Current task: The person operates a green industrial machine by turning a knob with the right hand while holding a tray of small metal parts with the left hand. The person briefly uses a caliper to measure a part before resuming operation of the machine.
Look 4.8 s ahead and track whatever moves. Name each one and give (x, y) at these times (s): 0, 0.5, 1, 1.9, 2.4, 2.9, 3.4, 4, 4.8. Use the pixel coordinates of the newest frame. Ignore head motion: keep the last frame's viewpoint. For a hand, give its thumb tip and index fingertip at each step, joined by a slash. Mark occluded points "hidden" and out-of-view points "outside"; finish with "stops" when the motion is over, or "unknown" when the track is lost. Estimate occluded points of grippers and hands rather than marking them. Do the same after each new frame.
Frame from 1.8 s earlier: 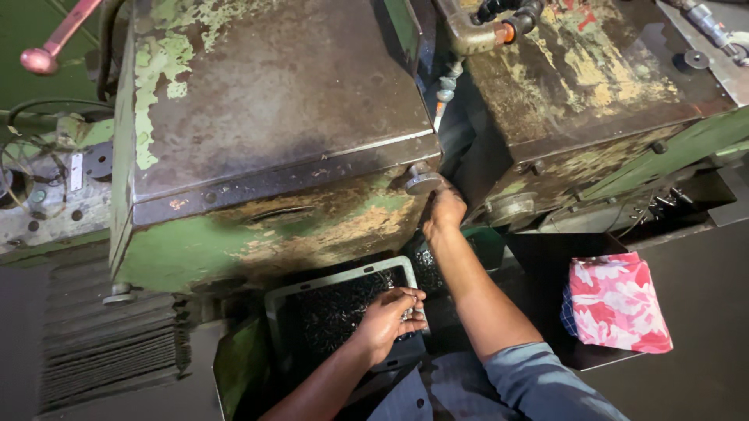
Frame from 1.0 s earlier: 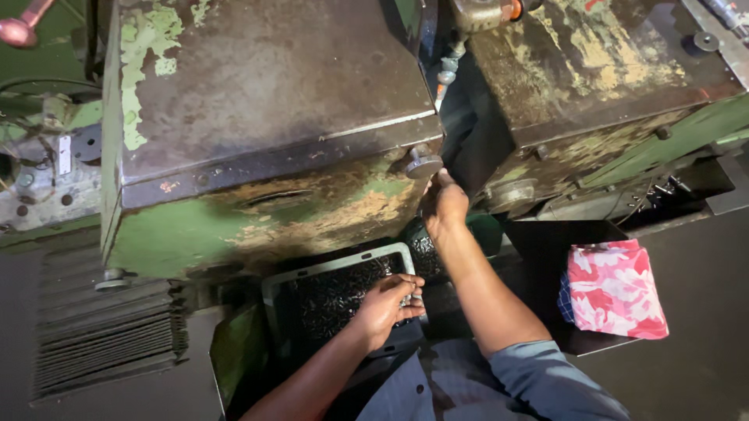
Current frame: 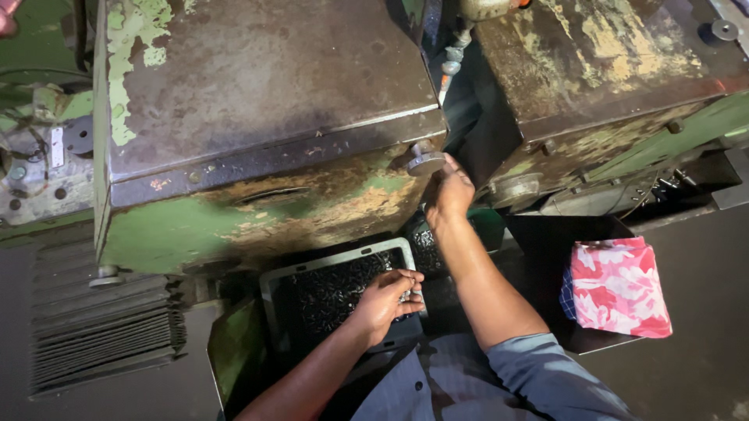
handful of small metal pins: (407, 295) (407, 295) (408, 294) (411, 295) (406, 289) (399, 272) (411, 284) (440, 169) hidden
left hand: (411, 279)/(420, 281) (410, 281)/(420, 281) (412, 280)/(421, 281) (413, 278)/(422, 279) (409, 276)/(417, 275) (410, 271)/(412, 263) (432, 289)/(429, 274) (392, 331)/(391, 298) (388, 332)/(391, 301)
right hand: (443, 162)/(441, 154) (437, 164)/(435, 154) (437, 159)/(434, 151) (438, 152)/(436, 147) (440, 152)/(439, 146) (428, 250)/(414, 254) (430, 255)/(423, 252) (450, 170)/(446, 166) (436, 160)/(432, 152)

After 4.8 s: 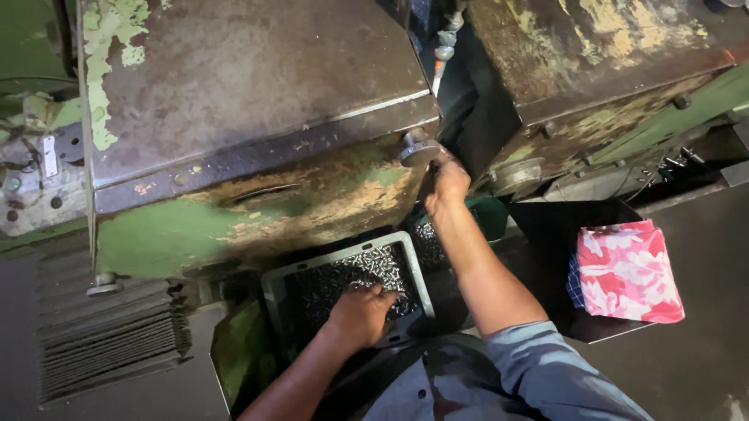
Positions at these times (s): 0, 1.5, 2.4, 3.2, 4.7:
right hand: (432, 149)/(429, 141) (447, 158)/(435, 146) (444, 153)/(435, 141) (436, 151)/(429, 142) (435, 149)/(431, 140)

